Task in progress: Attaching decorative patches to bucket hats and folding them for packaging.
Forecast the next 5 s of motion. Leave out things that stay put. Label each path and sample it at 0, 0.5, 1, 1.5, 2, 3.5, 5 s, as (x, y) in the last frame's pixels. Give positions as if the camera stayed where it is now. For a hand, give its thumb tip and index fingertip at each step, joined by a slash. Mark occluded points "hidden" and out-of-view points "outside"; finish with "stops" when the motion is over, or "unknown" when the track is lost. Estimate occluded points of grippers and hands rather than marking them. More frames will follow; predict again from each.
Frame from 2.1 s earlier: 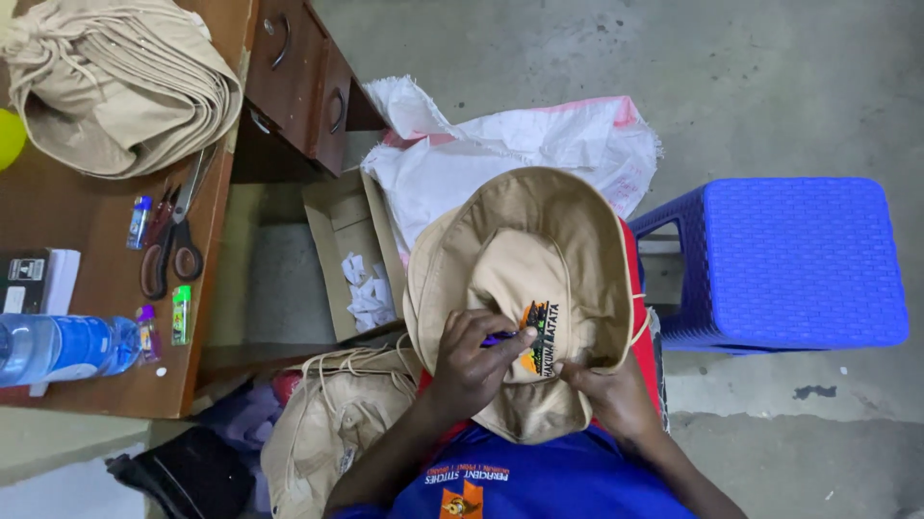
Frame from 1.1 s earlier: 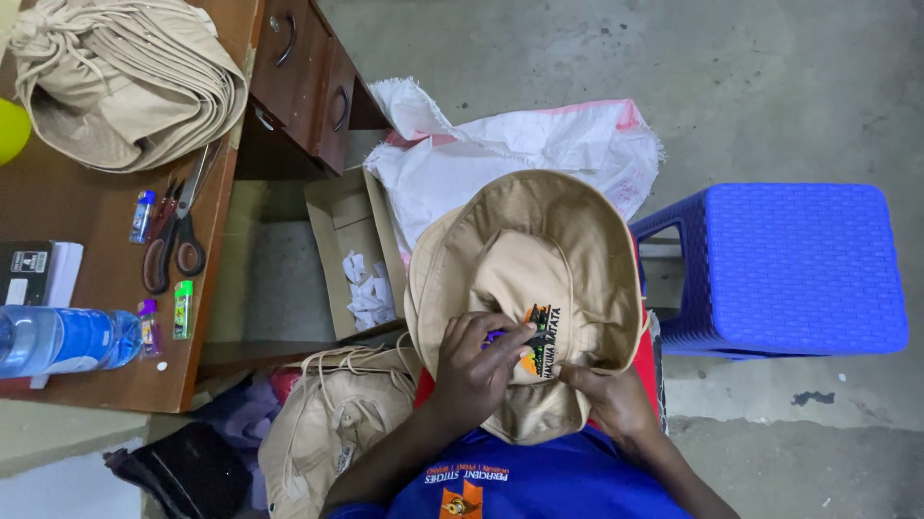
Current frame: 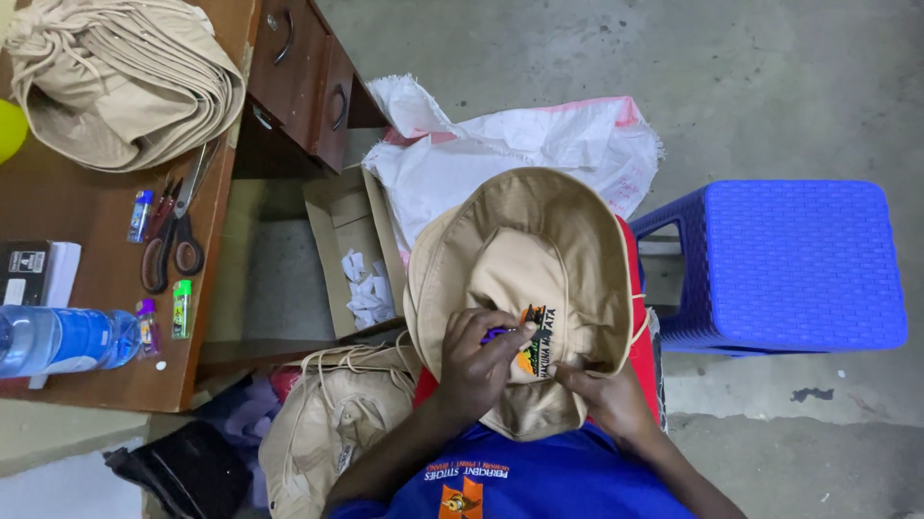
right hand: (554, 370)/(556, 332) (553, 371)/(558, 338) (551, 368)/(551, 338) (555, 369)/(554, 353) (553, 370)/(555, 340) stops

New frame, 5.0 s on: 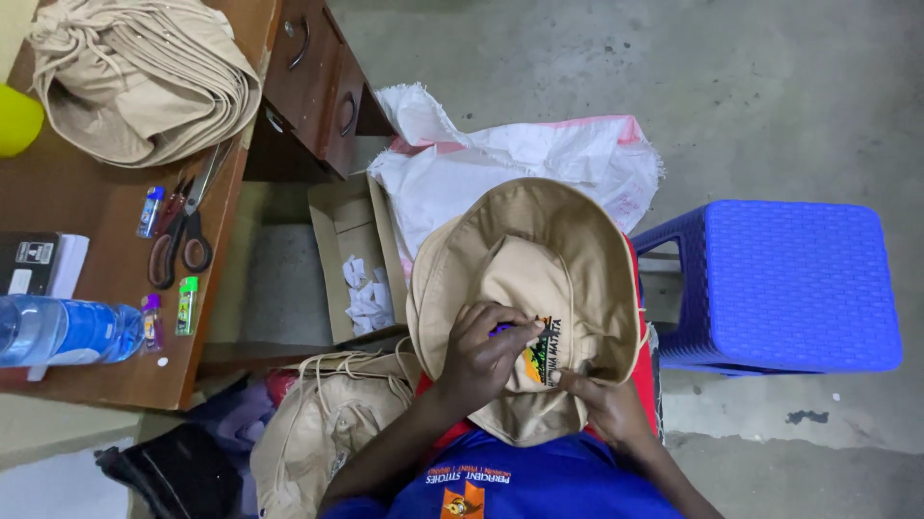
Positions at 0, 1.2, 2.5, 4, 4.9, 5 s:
left hand: (528, 331)/(540, 322) (510, 330)/(531, 316) (515, 324)/(533, 314) (516, 325)/(528, 313) stops
right hand: (557, 373)/(555, 341) (552, 377)/(549, 348) (546, 376)/(546, 361) (567, 371)/(544, 341) stops

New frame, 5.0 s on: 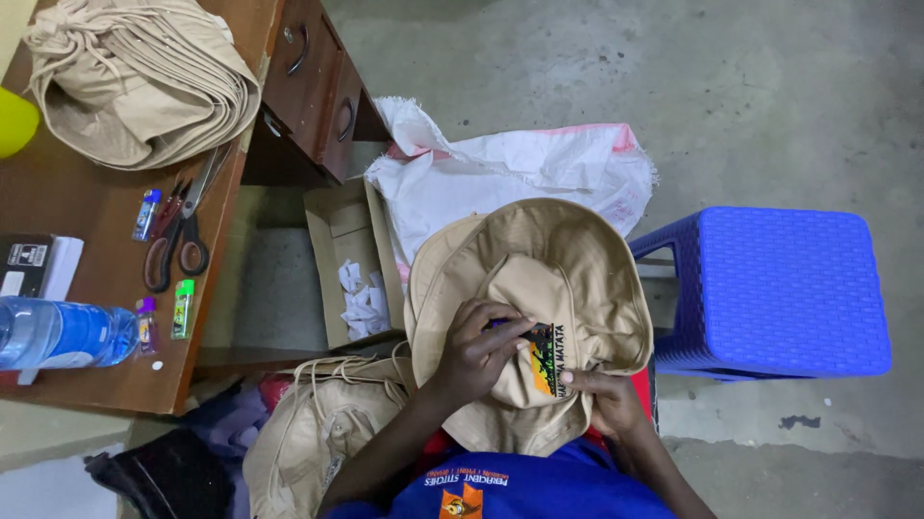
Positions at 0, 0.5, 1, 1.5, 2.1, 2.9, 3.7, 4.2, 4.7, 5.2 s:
beige bucket hat with Hakuna Matata logo: (541, 323) (544, 324) (541, 322) (541, 322) (539, 323) (537, 321) (527, 321) (580, 282) (568, 299) (563, 296)
purple thread snips: (501, 324) (501, 328) (504, 329) (501, 336) (505, 338) (507, 331) (490, 346) (479, 356) (503, 352) (507, 342)
left hand: (521, 335)/(531, 318) (522, 331)/(534, 326) (524, 327)/(535, 321) (525, 340)/(534, 329) (526, 342)/(540, 327) (524, 331)/(535, 323) (462, 286)/(456, 233) (515, 373)/(506, 307) (535, 369)/(537, 329) (531, 358)/(537, 322)
right hand: (562, 378)/(542, 350) (566, 383)/(543, 356) (561, 387)/(539, 360) (557, 387)/(540, 352) (554, 387)/(541, 351) (556, 385)/(539, 348) (561, 370)/(559, 319) (573, 352)/(570, 318) (578, 334)/(557, 324) (566, 333)/(550, 312)

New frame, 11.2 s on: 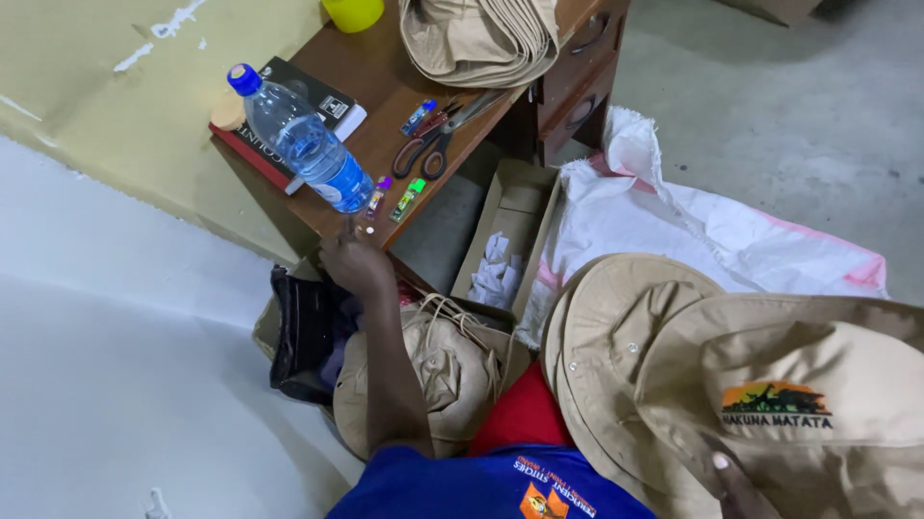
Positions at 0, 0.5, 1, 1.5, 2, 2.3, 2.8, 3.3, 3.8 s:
beige bucket hat with Hakuna Matata logo: (801, 404) (842, 410) (834, 414) (823, 409) hidden hidden hidden hidden hidden
green lighter: (407, 199) (415, 193) (677, 401) (678, 411) (698, 409) (710, 409) (712, 405) (702, 392) (694, 387)
left hand: (356, 225)/(345, 230) (422, 205)/(416, 195) (684, 414)/(690, 417) (689, 386)/(658, 413) (699, 378)/(674, 418) (710, 377)/(664, 411) (711, 377)/(664, 406) (701, 362)/(662, 389) (693, 364)/(656, 388)
right hand: (730, 465)/(733, 478) (711, 457)/(715, 440) (705, 453)/(690, 430) (685, 447)/(683, 425) unknown

